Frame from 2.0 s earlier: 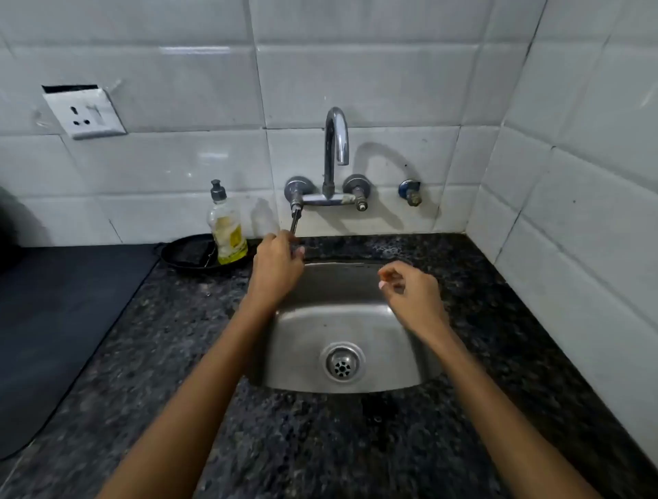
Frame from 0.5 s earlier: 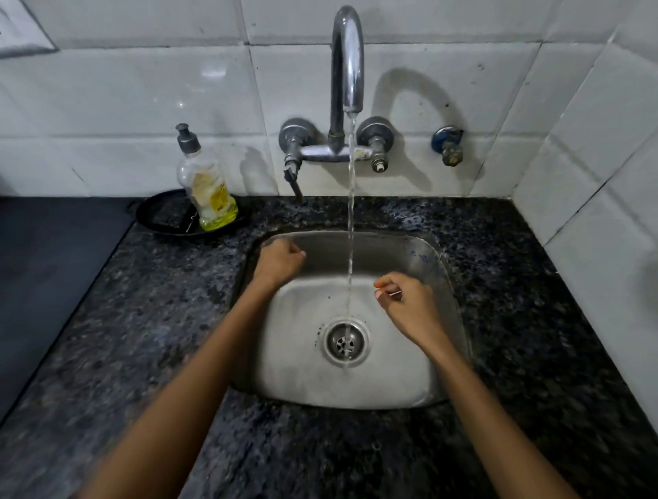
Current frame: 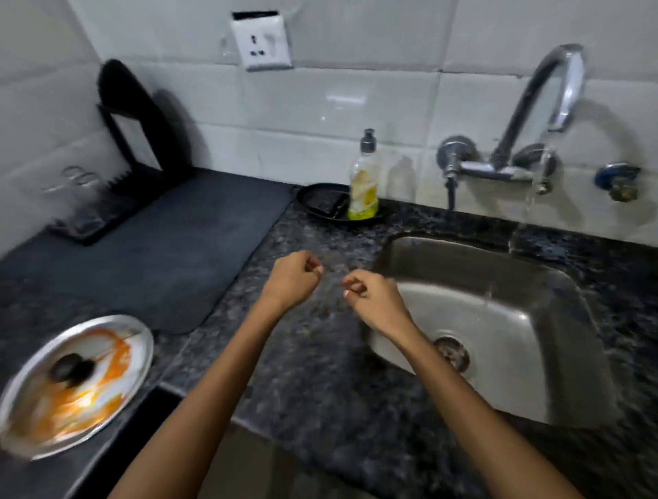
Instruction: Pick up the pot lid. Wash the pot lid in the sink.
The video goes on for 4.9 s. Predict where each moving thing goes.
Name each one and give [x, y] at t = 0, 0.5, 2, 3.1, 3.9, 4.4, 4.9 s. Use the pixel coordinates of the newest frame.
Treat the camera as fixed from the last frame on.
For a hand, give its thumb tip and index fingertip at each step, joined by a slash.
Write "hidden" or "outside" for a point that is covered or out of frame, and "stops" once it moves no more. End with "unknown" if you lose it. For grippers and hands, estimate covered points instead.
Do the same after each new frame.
steel pot lid with black knob: [75, 385] [6, 403] [475, 285] [444, 287] [475, 282] [472, 271] [481, 277]
left hand: [319, 266]/[316, 268] [47, 369]/[33, 355] [415, 288]/[425, 289] [384, 286]/[393, 284] [433, 236]/[436, 238] [442, 242]/[438, 240] [464, 234]/[454, 242]
right hand: [343, 291]/[338, 283] [133, 338]/[130, 330] [529, 310]/[523, 306] [484, 295]/[507, 278] [494, 238]/[502, 261] [496, 234]/[503, 255] [482, 228]/[494, 246]

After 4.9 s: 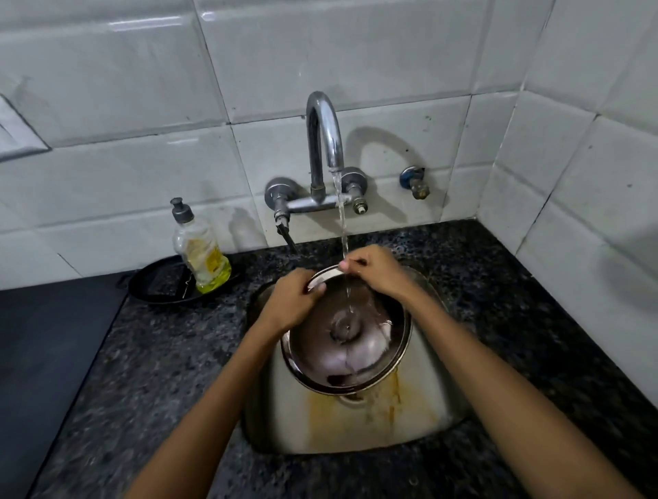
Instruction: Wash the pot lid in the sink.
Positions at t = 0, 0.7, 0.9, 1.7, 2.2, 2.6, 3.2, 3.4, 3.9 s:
steel pot lid with black knob: [345, 329] [343, 319] [347, 329] [348, 321] [343, 309] [364, 329] [343, 307] [345, 321] [357, 329]
left hand: [324, 279]/[321, 287] [309, 274]/[315, 279] [331, 271]/[329, 272] [323, 280]/[321, 277] [330, 267]/[328, 279] [360, 285]/[362, 288] [316, 256]/[309, 272] [327, 276]/[324, 287] [306, 310]/[318, 306]
right hand: [339, 265]/[354, 280] [369, 259]/[377, 272] [335, 268]/[345, 276] [354, 250]/[367, 266] [326, 335]/[330, 306] [401, 300]/[390, 305] [364, 256]/[375, 273] [357, 263]/[362, 275] [307, 331]/[309, 301]

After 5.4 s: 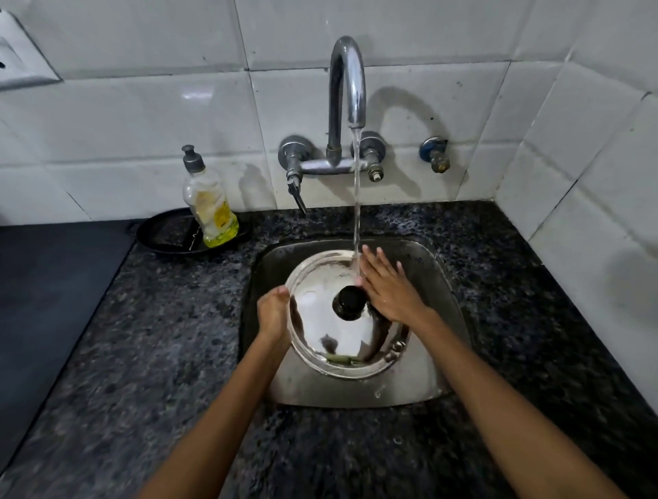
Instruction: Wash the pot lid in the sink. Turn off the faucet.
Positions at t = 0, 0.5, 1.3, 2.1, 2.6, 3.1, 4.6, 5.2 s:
steel pot lid with black knob: [347, 314] [343, 293] [362, 303] [344, 309] [352, 314] [339, 296] [377, 293] [373, 295]
faucet lever handle: [298, 200] [298, 200] [298, 200] [298, 200] [298, 200] [298, 200] [294, 191] [295, 187]
left hand: [289, 296]/[296, 299] [287, 307]/[296, 301] [319, 308]/[316, 313] [289, 305]/[299, 286] [303, 301]/[309, 303] [285, 332]/[294, 322] [301, 197]/[280, 208] [288, 196]/[287, 187]
right hand: [358, 278]/[359, 253] [337, 325]/[338, 305] [401, 291]/[397, 286] [351, 294]/[361, 263] [386, 351]/[364, 322] [378, 297]/[366, 301] [387, 252]/[388, 263] [384, 255]/[386, 264]

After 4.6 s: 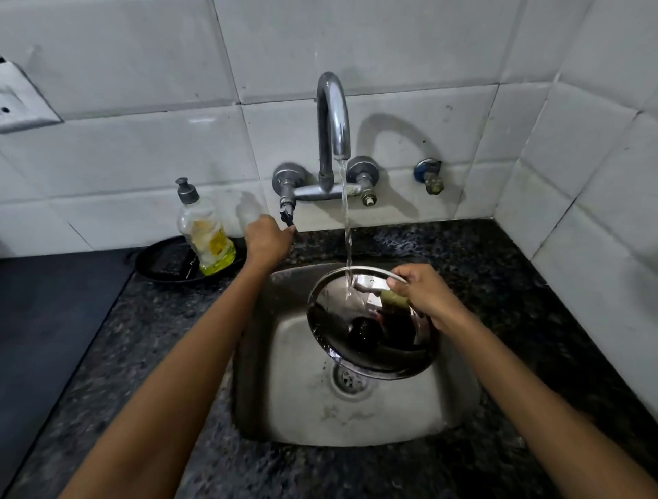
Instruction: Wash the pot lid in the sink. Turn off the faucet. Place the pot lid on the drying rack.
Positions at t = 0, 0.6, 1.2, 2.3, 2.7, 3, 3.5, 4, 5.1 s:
steel pot lid with black knob: [372, 322] [368, 323] [360, 312] [345, 241] [347, 242] [350, 249] [284, 290] outside outside
left hand: [294, 225]/[274, 236] [281, 224]/[281, 215] [334, 272]/[336, 277] [302, 195]/[309, 199] [305, 199]/[313, 205] [307, 208]/[315, 211] [226, 264]/[234, 277] outside outside
right hand: [382, 279]/[382, 290] [379, 281]/[380, 291] [369, 263]/[366, 273] [403, 234]/[400, 216] [406, 235]/[401, 215] [406, 242]/[400, 223] [312, 313]/[344, 239] outside outside

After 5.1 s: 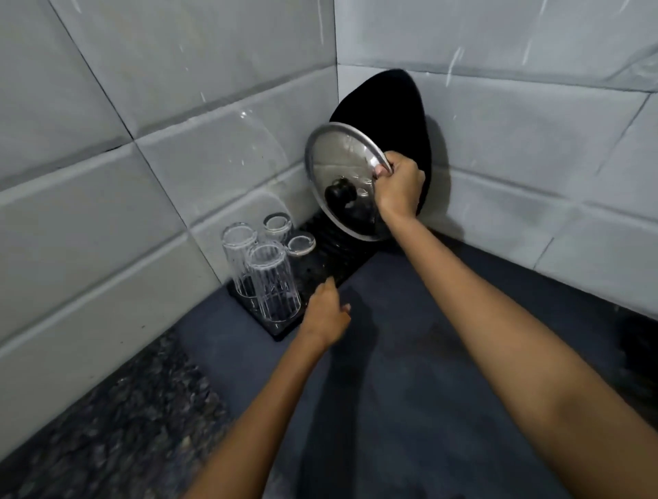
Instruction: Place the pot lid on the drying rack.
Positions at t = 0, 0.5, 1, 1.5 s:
steel pot lid with black knob: [351, 182] [340, 195] [327, 199] [339, 197]
left hand: [346, 305]/[331, 280] [343, 289]/[332, 265] [348, 293]/[336, 264] [341, 303]/[325, 274]
right hand: [390, 173]/[374, 177] [373, 181]/[366, 163] [362, 195]/[346, 173] [372, 211]/[368, 191]

